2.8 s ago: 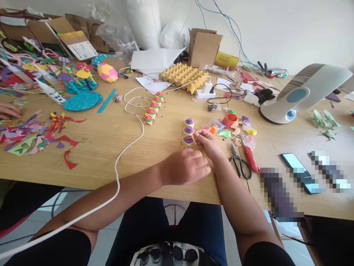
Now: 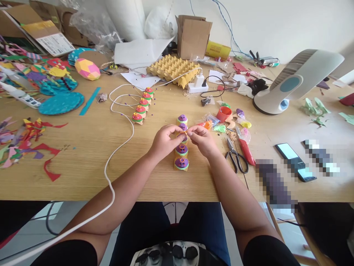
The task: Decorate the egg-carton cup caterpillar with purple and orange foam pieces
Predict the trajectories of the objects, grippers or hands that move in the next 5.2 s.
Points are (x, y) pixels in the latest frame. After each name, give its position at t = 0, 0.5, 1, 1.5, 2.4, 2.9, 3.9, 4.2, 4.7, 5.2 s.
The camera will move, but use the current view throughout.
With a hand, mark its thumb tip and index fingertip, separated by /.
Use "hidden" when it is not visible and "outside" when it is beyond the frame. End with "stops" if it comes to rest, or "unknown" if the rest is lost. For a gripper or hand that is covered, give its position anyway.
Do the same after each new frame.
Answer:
left hand: (186, 134)/(184, 133) (183, 131)/(184, 128) (181, 129)/(181, 128) (183, 131)/(183, 130) (182, 131)/(182, 129) (185, 133)/(184, 129) (184, 134)/(183, 126) (182, 132)/(182, 130) (182, 132)/(182, 131) (182, 133)/(183, 132)

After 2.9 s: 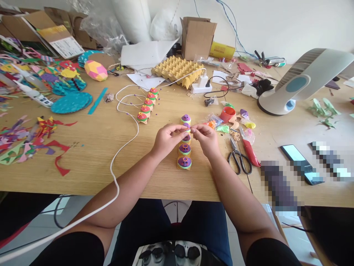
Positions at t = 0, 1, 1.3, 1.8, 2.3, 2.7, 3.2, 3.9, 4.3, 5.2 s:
left hand: (188, 132)/(187, 128) (187, 134)/(187, 126) (185, 131)/(185, 129) (185, 132)/(186, 131) (185, 133)/(186, 132) (184, 133)/(186, 131) (186, 134)/(187, 131) (185, 133)/(186, 131) (181, 127)/(181, 123) (181, 129)/(184, 128)
right hand: (190, 129)/(191, 131) (188, 132)/(189, 132) (187, 133)/(188, 132) (186, 133)/(187, 133) (187, 132)/(187, 135) (190, 129)/(189, 138) (189, 132)/(191, 135) (189, 132)/(189, 135) (195, 125)/(196, 130) (188, 132)/(189, 133)

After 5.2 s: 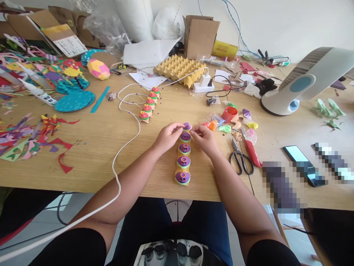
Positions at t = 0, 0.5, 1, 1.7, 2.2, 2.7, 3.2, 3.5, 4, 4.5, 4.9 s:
right hand: (190, 131)/(190, 132) (188, 135)/(188, 135) (188, 136)/(188, 135) (187, 136)/(187, 135) (188, 135)/(187, 134) (190, 134)/(188, 133) (190, 132)/(187, 133) (190, 133)/(187, 133) (188, 133)/(186, 130) (193, 128)/(193, 132) (191, 131)/(193, 139)

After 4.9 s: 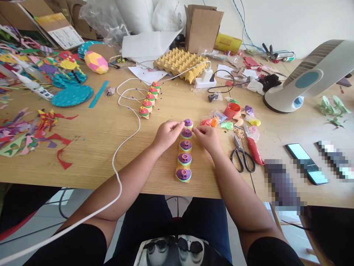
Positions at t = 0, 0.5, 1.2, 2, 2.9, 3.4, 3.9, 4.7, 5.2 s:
left hand: (184, 123)/(186, 129) (184, 123)/(187, 129) (184, 122)/(187, 127) (185, 123)/(187, 129) (187, 126)/(185, 133) (188, 127)/(188, 130) (187, 127)/(188, 131) (179, 119)/(181, 119) (179, 119)/(181, 115)
right hand: (192, 128)/(195, 136) (191, 130)/(188, 130) (191, 130)/(186, 128) (189, 131)/(187, 128) (191, 127)/(189, 130) (196, 124)/(193, 127) (196, 125)/(193, 127) (196, 124)/(194, 130) (224, 118)/(228, 121)

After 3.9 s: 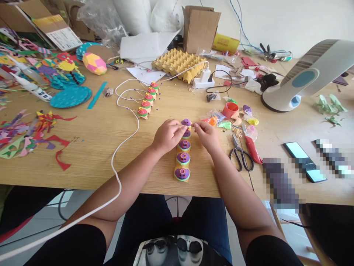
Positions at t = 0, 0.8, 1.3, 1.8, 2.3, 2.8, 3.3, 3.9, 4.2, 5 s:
small plastic bag of orange foam clay: (213, 120) (213, 120) (213, 120) (208, 120) (201, 119) (198, 128) (194, 129) (194, 128) (193, 128) (194, 131)
left hand: (186, 126)/(187, 131) (177, 119)/(179, 119) (178, 119)/(179, 115) (178, 119)/(179, 114) (181, 122)/(182, 118) (184, 125)/(185, 123) (185, 125)/(185, 127) (185, 127)/(185, 124) (186, 127)/(184, 126) (185, 128)/(187, 126)
right hand: (194, 124)/(191, 127) (194, 124)/(192, 130) (223, 117)/(226, 121) unknown

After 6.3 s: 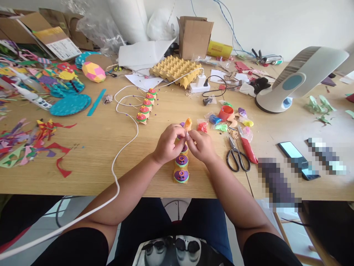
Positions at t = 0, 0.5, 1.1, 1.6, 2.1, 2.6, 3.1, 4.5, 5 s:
small plastic bag of orange foam clay: (188, 125) (185, 125) (189, 131) (188, 131) (188, 133) (192, 130) (195, 133) (191, 140) (208, 128)
left hand: (186, 138)/(184, 137) (182, 131)/(176, 133) (182, 130)/(183, 130) (185, 134)/(185, 133) (183, 133)/(183, 133) (171, 119)/(173, 120) (188, 135)/(189, 135) (186, 132)/(184, 137) (174, 122)/(176, 121)
right hand: (185, 137)/(188, 141) (187, 135)/(190, 141) (185, 137)/(185, 122) (187, 136)/(184, 119) (186, 137)/(183, 119) (189, 134)/(190, 124) (187, 135)/(194, 129) (191, 131)/(190, 135) (215, 116)/(215, 120)

